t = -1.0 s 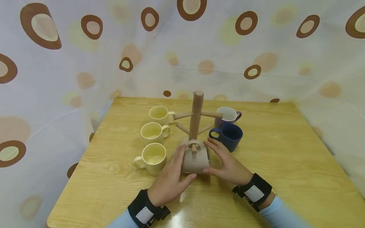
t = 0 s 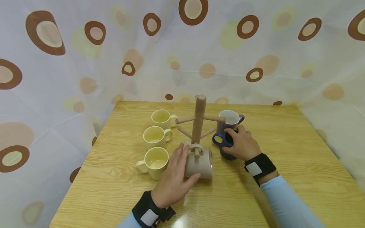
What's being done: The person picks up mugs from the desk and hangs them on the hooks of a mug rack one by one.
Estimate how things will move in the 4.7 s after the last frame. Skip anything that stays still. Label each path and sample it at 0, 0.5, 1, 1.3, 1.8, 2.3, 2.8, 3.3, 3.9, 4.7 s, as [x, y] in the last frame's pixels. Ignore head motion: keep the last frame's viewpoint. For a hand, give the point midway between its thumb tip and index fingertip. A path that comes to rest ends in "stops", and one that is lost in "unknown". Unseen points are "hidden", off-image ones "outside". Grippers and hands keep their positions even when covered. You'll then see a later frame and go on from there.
dark blue mug: [226, 145] [224, 138] [218, 139] [216, 140] [214, 141] stops
pale yellow mug: [156, 162] [156, 162] [156, 162] [156, 162] [156, 162] [160, 159] [161, 164] [160, 158] [160, 118] [167, 116]
right hand: [226, 138] [228, 135] [221, 137] [218, 138] [215, 139] stops

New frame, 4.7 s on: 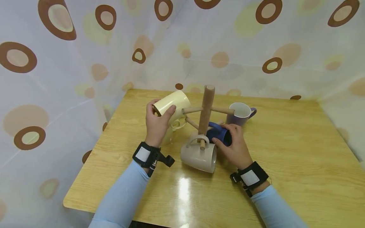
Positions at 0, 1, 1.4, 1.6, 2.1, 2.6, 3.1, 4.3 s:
tall purple mug: [238, 115] [238, 115] [238, 115] [238, 115] [238, 115] [238, 115] [234, 114] [237, 160]
pale yellow mug: [172, 106] [180, 130] [181, 132] [179, 133] [179, 135] [182, 134] [182, 135] [181, 132]
left hand: [173, 104] [181, 130] [185, 133] [185, 133] [185, 134] [184, 133] [183, 134] [205, 146]
right hand: [220, 133] [220, 132] [220, 132] [220, 131] [221, 130] [230, 122] [229, 109] [242, 166]

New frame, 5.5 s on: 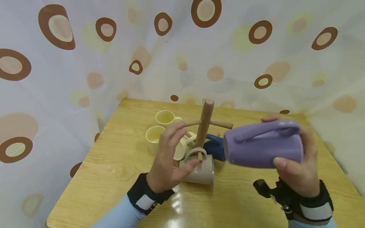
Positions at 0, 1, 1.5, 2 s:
tall purple mug: [263, 146] [209, 110] [209, 119] [205, 119]
left hand: [199, 144] [194, 128] [194, 129] [166, 130]
right hand: [272, 139] [214, 109] [215, 117] [209, 118]

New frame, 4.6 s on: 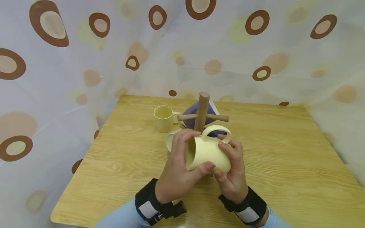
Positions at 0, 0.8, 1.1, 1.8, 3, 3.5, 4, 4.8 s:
pale yellow mug: [209, 155] [212, 144] [205, 142] [207, 141] [211, 140] stops
pale yellow mug: [164, 118] [164, 118] [164, 118] [164, 118] [169, 119] [147, 120] [145, 124] [170, 132]
left hand: [209, 147] [212, 140] [207, 140] [164, 109] [176, 116] [150, 109] [151, 109] [175, 114]
right hand: [221, 153] [227, 130] [220, 129] [223, 129] [233, 134] [235, 133] [235, 135] [233, 137]

